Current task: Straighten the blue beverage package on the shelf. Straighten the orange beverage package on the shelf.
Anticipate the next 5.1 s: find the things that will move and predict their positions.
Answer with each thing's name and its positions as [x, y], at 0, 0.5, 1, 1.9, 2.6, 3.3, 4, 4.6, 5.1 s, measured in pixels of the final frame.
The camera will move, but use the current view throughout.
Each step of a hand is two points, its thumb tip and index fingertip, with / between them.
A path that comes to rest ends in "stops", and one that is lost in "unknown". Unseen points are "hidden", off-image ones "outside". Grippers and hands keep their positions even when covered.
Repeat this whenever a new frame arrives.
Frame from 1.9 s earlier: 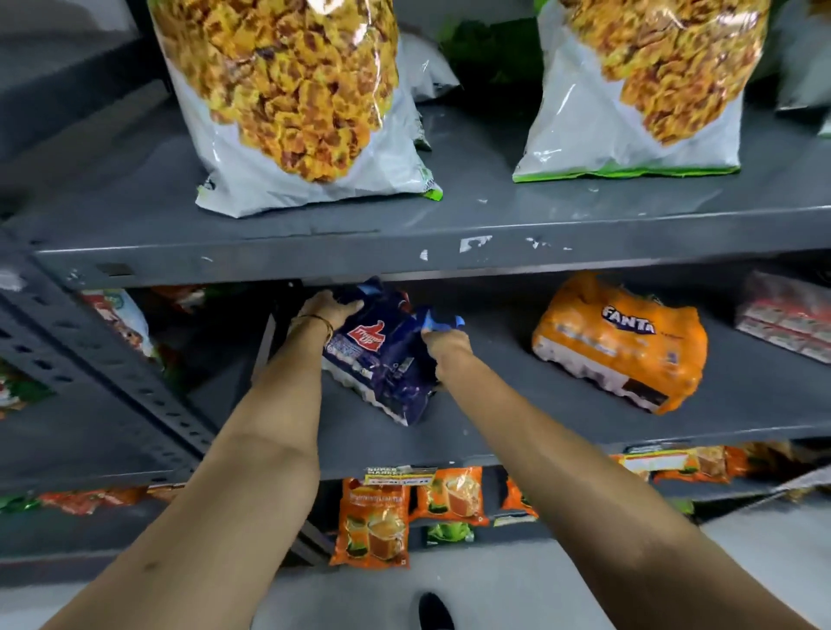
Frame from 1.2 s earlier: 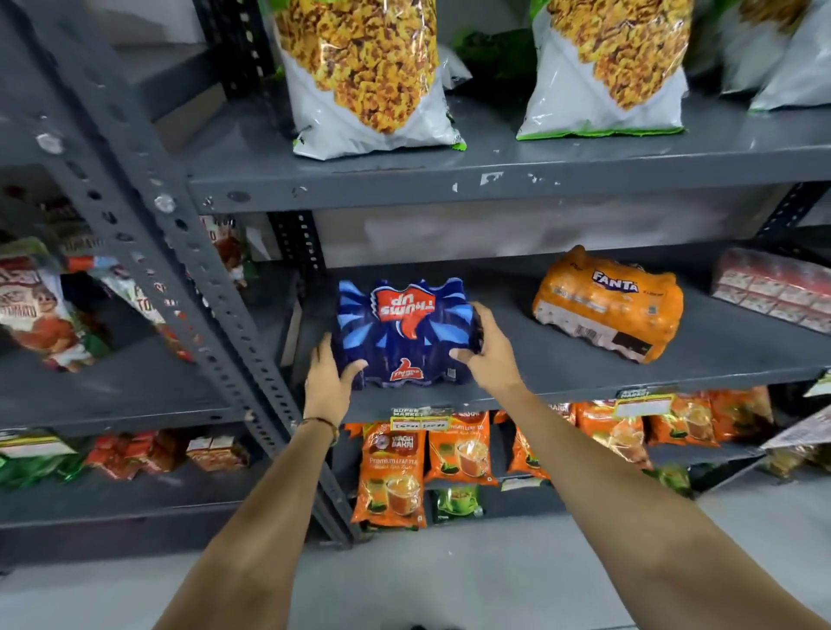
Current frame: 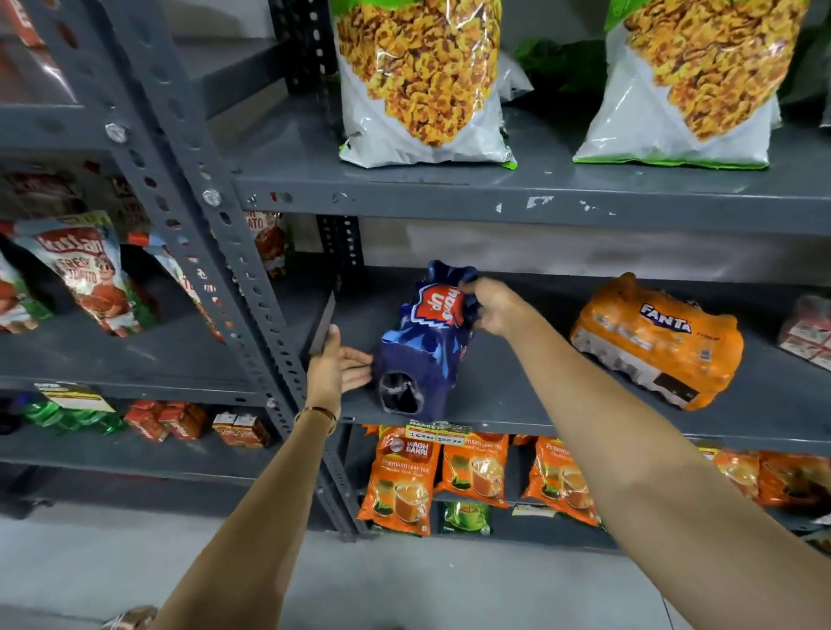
blue Thums Up bottle pack: [426, 343] [443, 341] [447, 344] [447, 363] [426, 357] stops
orange Fanta bottle pack: [657, 340] [657, 340] [657, 340] [657, 340] [657, 340] [658, 334] [690, 337] [683, 350] [684, 345]
left hand: [335, 328]/[368, 360] [389, 285]/[395, 302] [406, 285]/[398, 287] [395, 324]/[388, 328] [610, 284]/[578, 279] [632, 294]/[596, 289] [613, 288]/[612, 291] [629, 306]/[649, 359] [632, 268]/[608, 277]
right hand: [458, 286]/[453, 290] [442, 282]/[469, 298] [495, 326]/[493, 318] [506, 320]/[503, 331] [746, 335]/[746, 351] [707, 330]/[726, 332] [744, 335]/[773, 348] [701, 288]/[695, 298] [685, 299]/[678, 269]

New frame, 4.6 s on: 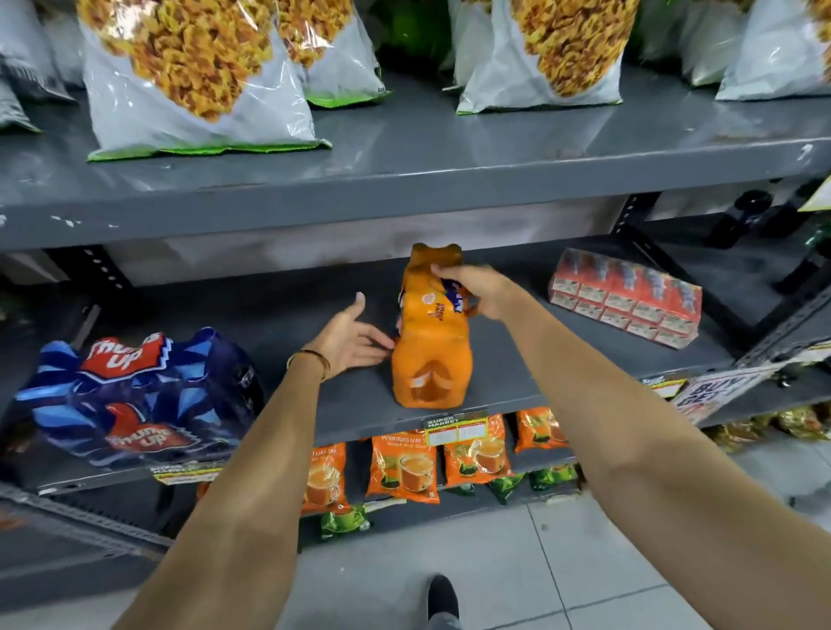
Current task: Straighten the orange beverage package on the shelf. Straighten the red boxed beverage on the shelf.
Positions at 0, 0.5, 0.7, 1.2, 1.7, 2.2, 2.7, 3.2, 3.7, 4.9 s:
orange Fanta bottle pack: [432, 330] [439, 323] [439, 324] [442, 332] [443, 348] [434, 353] stops
left hand: [365, 296]/[393, 349] [367, 255]/[362, 266] [394, 251]/[396, 270] [384, 290]/[385, 316] [376, 314]/[381, 342] [378, 310]/[347, 312] [580, 251]/[545, 248] [607, 238]/[589, 254] [584, 238]/[563, 265] [588, 246]/[550, 251]
right hand: [426, 267]/[442, 274] [418, 280]/[426, 247] [444, 302]/[482, 280] [488, 282]/[508, 274] [495, 294]/[509, 282] [523, 279]/[537, 282] [689, 268]/[683, 284] [689, 257]/[665, 301] [741, 262]/[708, 272] [656, 307]/[645, 300]

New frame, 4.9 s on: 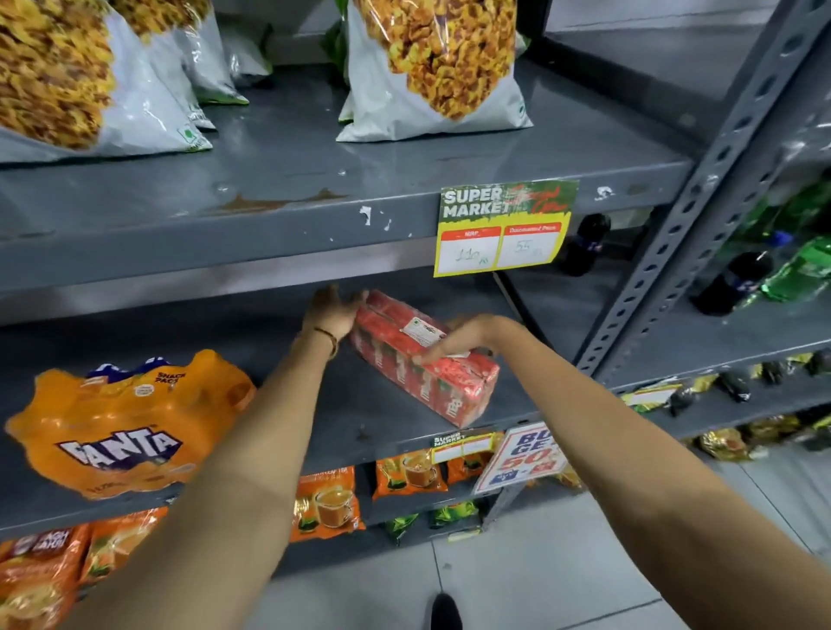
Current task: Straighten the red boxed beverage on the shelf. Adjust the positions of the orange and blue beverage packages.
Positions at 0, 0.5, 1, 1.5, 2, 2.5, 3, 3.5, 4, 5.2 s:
orange Fanta bottle pack: [130, 426] [130, 426] [130, 426] [130, 426] [130, 426] [130, 426] [149, 431] [171, 423] [189, 419] [201, 417]
red juice carton multipack: [423, 357] [427, 358] [436, 369] [448, 381] [448, 381] [471, 375] stops
left hand: [366, 289]/[342, 292] [379, 332]/[364, 333] [399, 354]/[379, 370] [408, 371]/[383, 382] [407, 375]/[383, 384] [341, 360]/[303, 340] [39, 402]/outside [73, 412]/[60, 378] [91, 409]/[78, 373] outside
right hand: [415, 364]/[436, 348] [479, 363]/[466, 336] [512, 365]/[475, 322] [513, 385]/[486, 335] [515, 394]/[489, 338] [445, 396]/[423, 324] [150, 456]/[184, 358] [189, 427]/[201, 365] [207, 421]/[221, 360] outside

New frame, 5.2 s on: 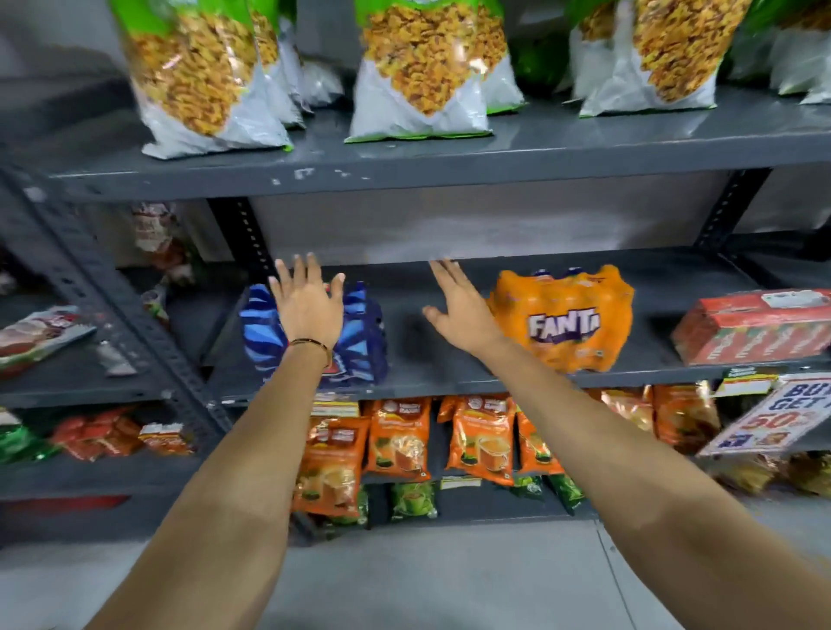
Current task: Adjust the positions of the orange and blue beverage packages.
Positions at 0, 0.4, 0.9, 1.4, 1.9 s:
blue Thums Up bottle pack: [318, 335] [342, 337] [348, 335] [345, 337] [341, 336]
left hand: [337, 274]/[307, 255] [274, 302]/[270, 308] [275, 305]/[269, 303] stops
right hand: [427, 306]/[436, 257] [350, 337]/[367, 291] [366, 325]/[371, 291] stops

